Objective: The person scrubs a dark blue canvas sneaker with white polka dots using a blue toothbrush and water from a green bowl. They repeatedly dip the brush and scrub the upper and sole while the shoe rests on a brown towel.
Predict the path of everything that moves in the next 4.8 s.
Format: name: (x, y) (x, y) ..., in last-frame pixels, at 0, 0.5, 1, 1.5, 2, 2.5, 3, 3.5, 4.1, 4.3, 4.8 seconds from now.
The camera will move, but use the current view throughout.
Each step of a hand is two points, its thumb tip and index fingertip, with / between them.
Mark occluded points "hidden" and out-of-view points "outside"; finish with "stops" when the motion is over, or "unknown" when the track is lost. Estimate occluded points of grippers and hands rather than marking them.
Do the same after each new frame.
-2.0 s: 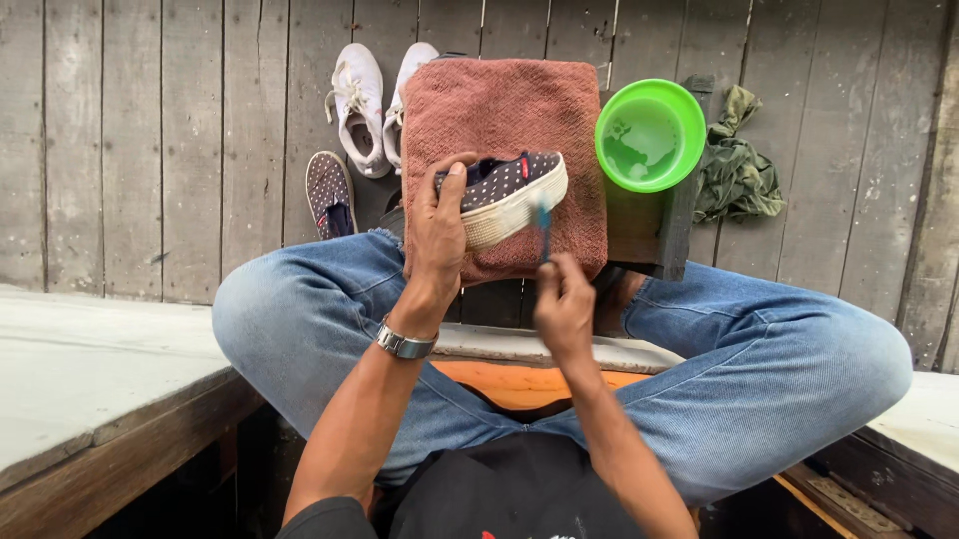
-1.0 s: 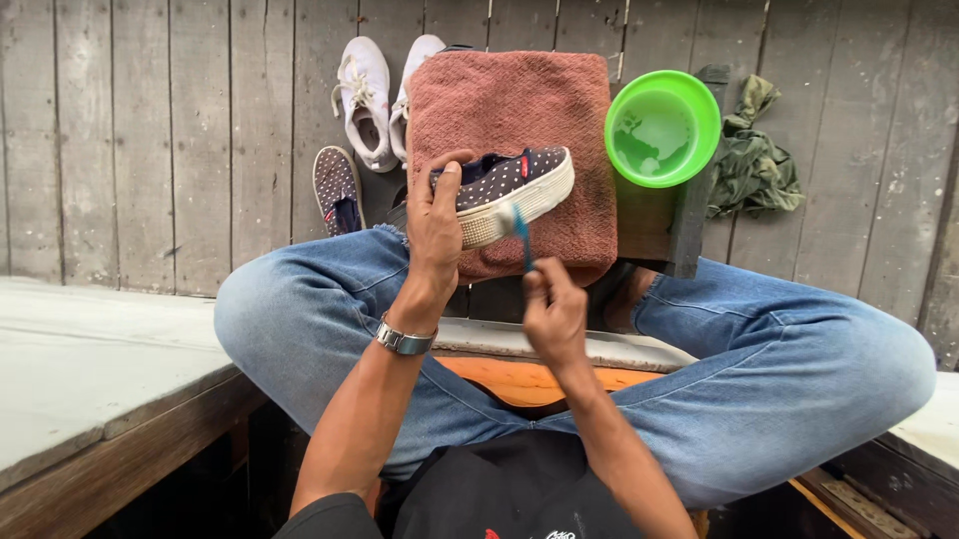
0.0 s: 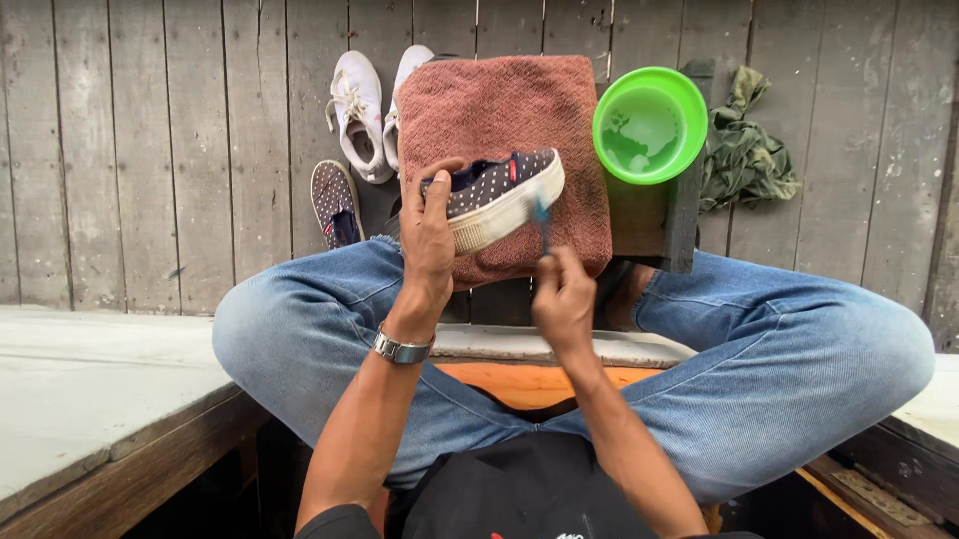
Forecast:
blue toothbrush: (542, 229) (542, 231) (507, 242) (549, 214) (546, 221) (503, 247) (520, 233) (544, 217) (538, 225) (529, 238) (495, 253)
right hand: (547, 257)/(541, 260) (545, 259)/(537, 264) (520, 274)/(512, 284) (552, 247)/(544, 252) (551, 251)/(541, 256) (516, 279)/(508, 290) (528, 265)/(524, 269) (547, 256)/(536, 259) (541, 255)/(532, 262) (535, 267)/(527, 269) (510, 286)/(501, 297)

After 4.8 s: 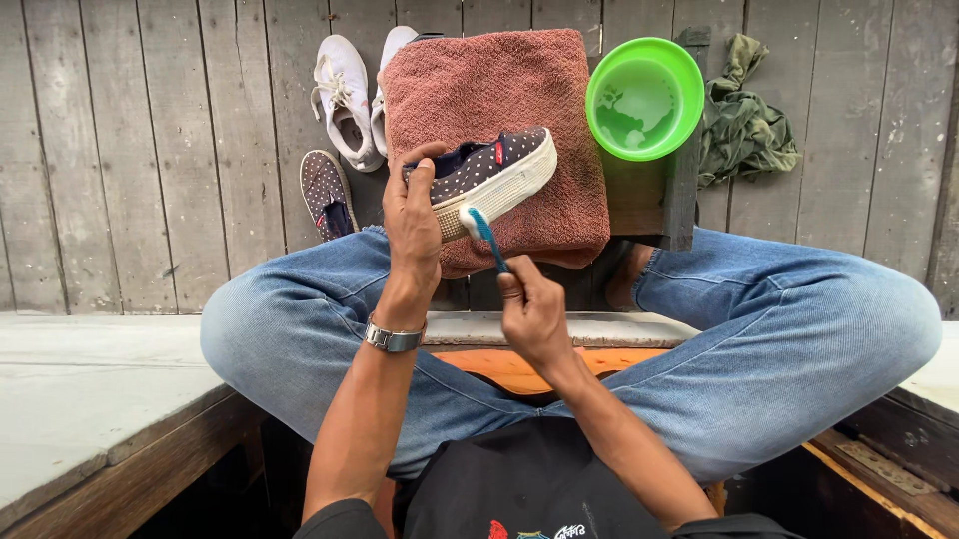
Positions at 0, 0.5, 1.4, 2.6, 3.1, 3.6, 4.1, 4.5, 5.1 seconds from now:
blue toothbrush: (490, 240) (513, 218) (493, 242) (527, 231) (507, 239) (508, 237) (535, 212) (518, 230) (517, 225)
right hand: (506, 272)/(498, 284) (525, 252)/(517, 262) (514, 274)/(501, 291) (536, 264)/(527, 270) (523, 273)/(511, 286) (523, 271)/(511, 284) (544, 251)/(531, 259) (530, 267)/(521, 273) (529, 258)/(517, 271)

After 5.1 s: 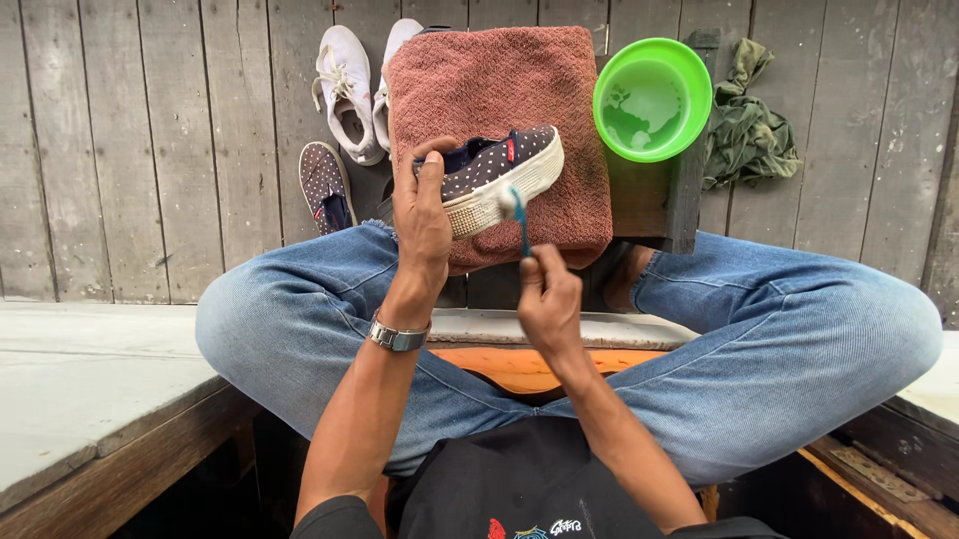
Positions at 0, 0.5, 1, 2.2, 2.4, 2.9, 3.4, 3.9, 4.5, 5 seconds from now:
blue toothbrush: (521, 222) (559, 194) (534, 211) (538, 209) (517, 223) (552, 198) (534, 213) (519, 216) (521, 214) (508, 222)
left hand: (436, 156)/(453, 141) (433, 155)/(450, 140) (432, 157)/(451, 141) (429, 152)/(447, 137) (431, 151)/(450, 143) (422, 138)/(444, 173) (431, 140)/(448, 168) (426, 138)/(452, 145) (437, 140)/(460, 167) (437, 141)/(457, 172)
right hand: (533, 255)/(520, 268) (559, 233)/(547, 237) (542, 242)/(534, 250) (545, 238)/(537, 242) (528, 258)/(517, 266) (558, 233)/(545, 239) (541, 246)/(533, 251) (527, 254)/(516, 262) (530, 251)/(520, 271) (517, 258)/(510, 278)

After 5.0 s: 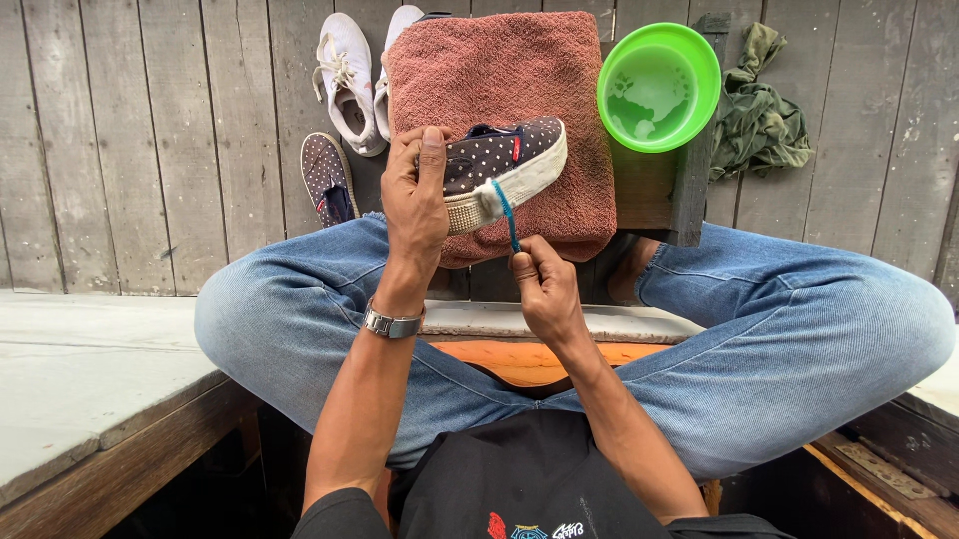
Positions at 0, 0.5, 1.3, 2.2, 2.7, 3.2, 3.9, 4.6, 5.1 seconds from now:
dark blue polka-dot sneaker: (490, 172) (492, 173) (486, 168) (484, 165) (482, 169) (478, 171) (479, 156) (483, 151) (483, 159)
blue toothbrush: (508, 216) (542, 211) (533, 212) (556, 185) (537, 211) (507, 228) (567, 182) (562, 181) (574, 166)
left hand: (434, 133)/(456, 164) (430, 134)/(459, 138) (415, 134)/(446, 133) (420, 129)/(450, 133) (416, 136)/(445, 143) (416, 139)/(442, 156) (419, 110)/(438, 150) (420, 110)/(443, 139) (419, 125)/(445, 134)
right hand: (518, 252)/(510, 272) (553, 247)/(540, 262) (542, 244)/(536, 248) (563, 226)/(550, 231) (541, 239)/(536, 243) (519, 264)/(510, 276) (574, 218)/(568, 224) (572, 218)/(564, 221) (586, 203)/(578, 205)

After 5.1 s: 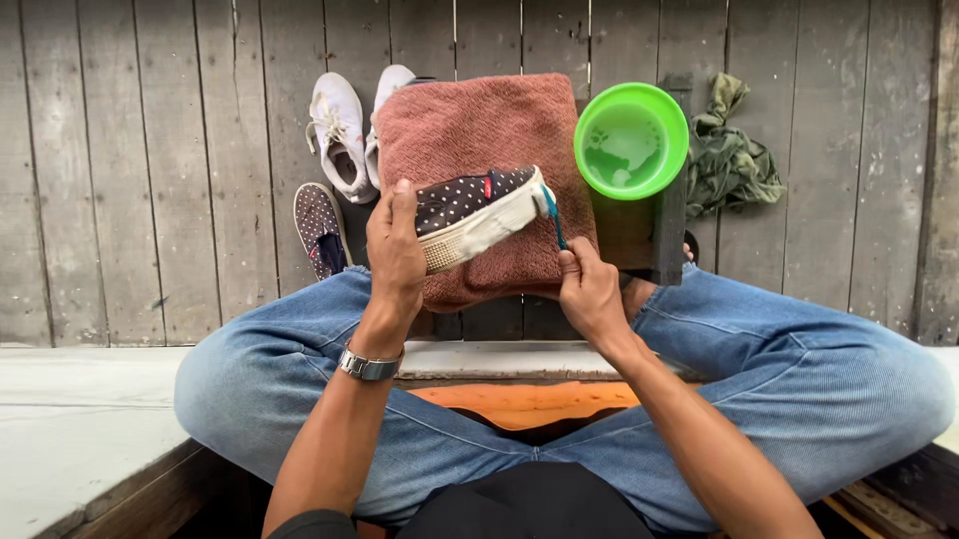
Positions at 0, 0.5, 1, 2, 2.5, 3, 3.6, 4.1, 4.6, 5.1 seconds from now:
dark blue polka-dot sneaker: (466, 216) (457, 213) (455, 210) stops
blue toothbrush: (554, 217) (535, 232) (530, 226) (538, 220) (549, 211) stops
left hand: (404, 187)/(430, 193) (393, 180)/(419, 181) (389, 181)/(415, 182) (383, 170)/(405, 175) stops
right hand: (567, 252)/(560, 253) (549, 261)/(544, 262) (543, 259)/(540, 265) (545, 250)/(539, 264) (558, 242)/(548, 254) (563, 241)/(555, 255) (556, 242)/(545, 254) stops

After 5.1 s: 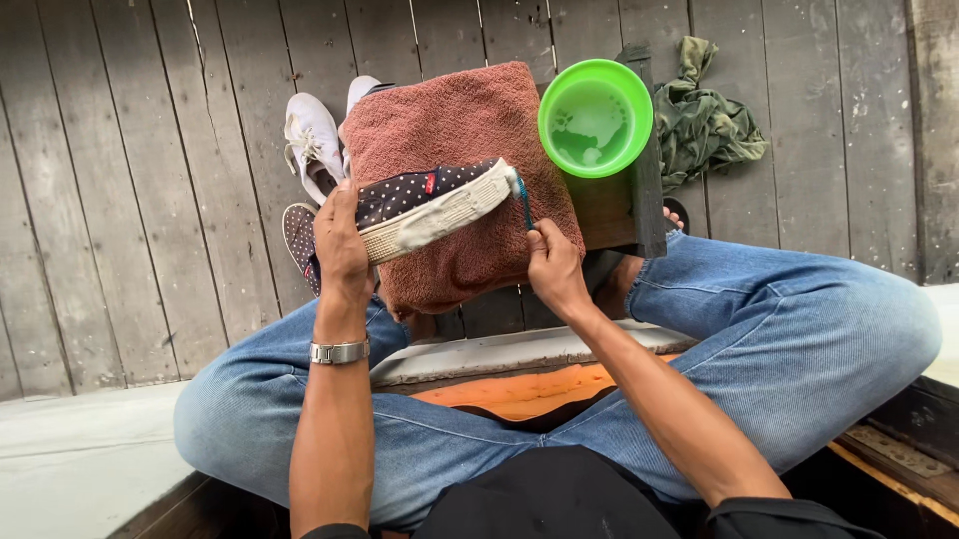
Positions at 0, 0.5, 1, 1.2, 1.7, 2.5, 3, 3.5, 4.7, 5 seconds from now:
dark blue polka-dot sneaker: (420, 211) (425, 214) (425, 211) (424, 214) (427, 211) (432, 214) (433, 216) (438, 218) (432, 217) (433, 223)
blue toothbrush: (524, 199) (526, 201) (515, 214) (496, 224) (515, 211) (528, 199) (517, 218) (485, 241) (476, 253) (487, 250)
left hand: (348, 183)/(374, 186) (349, 185)/(374, 188) (349, 185)/(374, 190) (349, 186)/(373, 191) (352, 186)/(379, 189) (366, 190)/(398, 193) (368, 194)/(398, 192) (371, 197)/(400, 189) (372, 196)/(398, 197) (371, 203)/(397, 227)
right hand: (537, 231)/(528, 242) (539, 231)/(531, 243) (526, 236)/(521, 251) (512, 254)/(508, 266) (525, 238)/(517, 253) (539, 233)/(531, 244) (526, 243)/(520, 254) (503, 276)/(498, 286) (496, 287)/(490, 291) (500, 280)/(497, 286)

